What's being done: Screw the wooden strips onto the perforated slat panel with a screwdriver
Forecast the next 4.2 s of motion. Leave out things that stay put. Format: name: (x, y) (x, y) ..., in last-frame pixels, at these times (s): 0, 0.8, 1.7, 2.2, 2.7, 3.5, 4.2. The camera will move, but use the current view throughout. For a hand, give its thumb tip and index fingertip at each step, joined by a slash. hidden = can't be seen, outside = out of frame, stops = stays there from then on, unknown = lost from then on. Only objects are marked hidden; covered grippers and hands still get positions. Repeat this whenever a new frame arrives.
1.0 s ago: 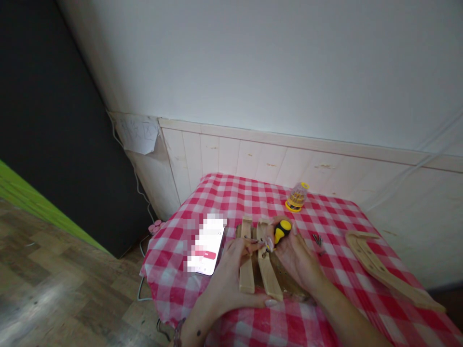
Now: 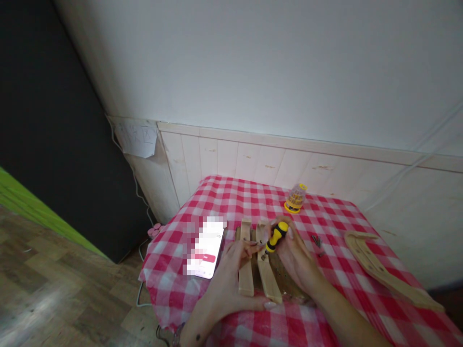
right hand: (285, 225)/(274, 230) (286, 219)/(263, 214) (287, 224)/(271, 221) (282, 229)/(274, 227) (286, 228)/(273, 226) (280, 235)/(273, 233) (285, 227)/(269, 235)

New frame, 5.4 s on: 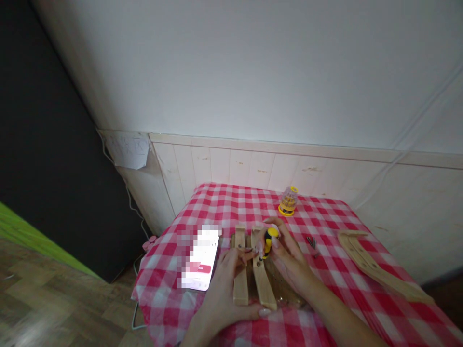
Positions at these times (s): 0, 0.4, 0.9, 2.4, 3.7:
right hand: (271, 236)/(264, 227) (278, 229)/(263, 231) (274, 235)/(264, 233) (272, 241)/(267, 239) (271, 236)/(265, 236)

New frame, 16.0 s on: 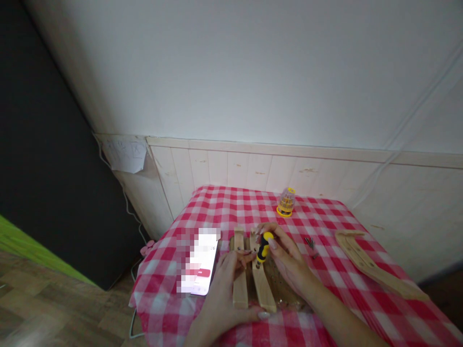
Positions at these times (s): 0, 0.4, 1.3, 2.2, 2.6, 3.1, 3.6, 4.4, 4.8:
right hand: (268, 238)/(262, 237) (268, 237)/(263, 237) (275, 231)/(255, 230) (268, 238)/(257, 236) (266, 240)/(262, 240) (267, 239)/(262, 239) (271, 233)/(250, 239) (267, 242)/(263, 242) (267, 241)/(263, 241)

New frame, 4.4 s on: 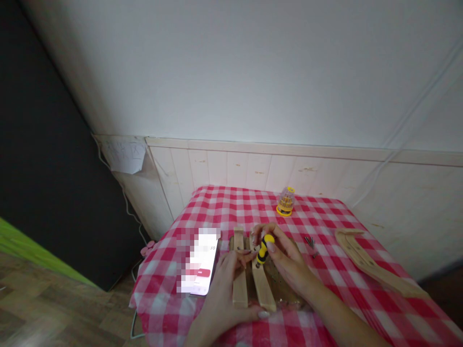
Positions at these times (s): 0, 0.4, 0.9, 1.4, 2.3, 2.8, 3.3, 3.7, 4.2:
right hand: (266, 241)/(262, 242) (267, 240)/(262, 240) (272, 232)/(258, 242) (268, 238)/(254, 239) (268, 238)/(259, 240) (272, 233)/(254, 242) (269, 239)/(258, 243) (267, 241)/(262, 243) (274, 230)/(253, 240)

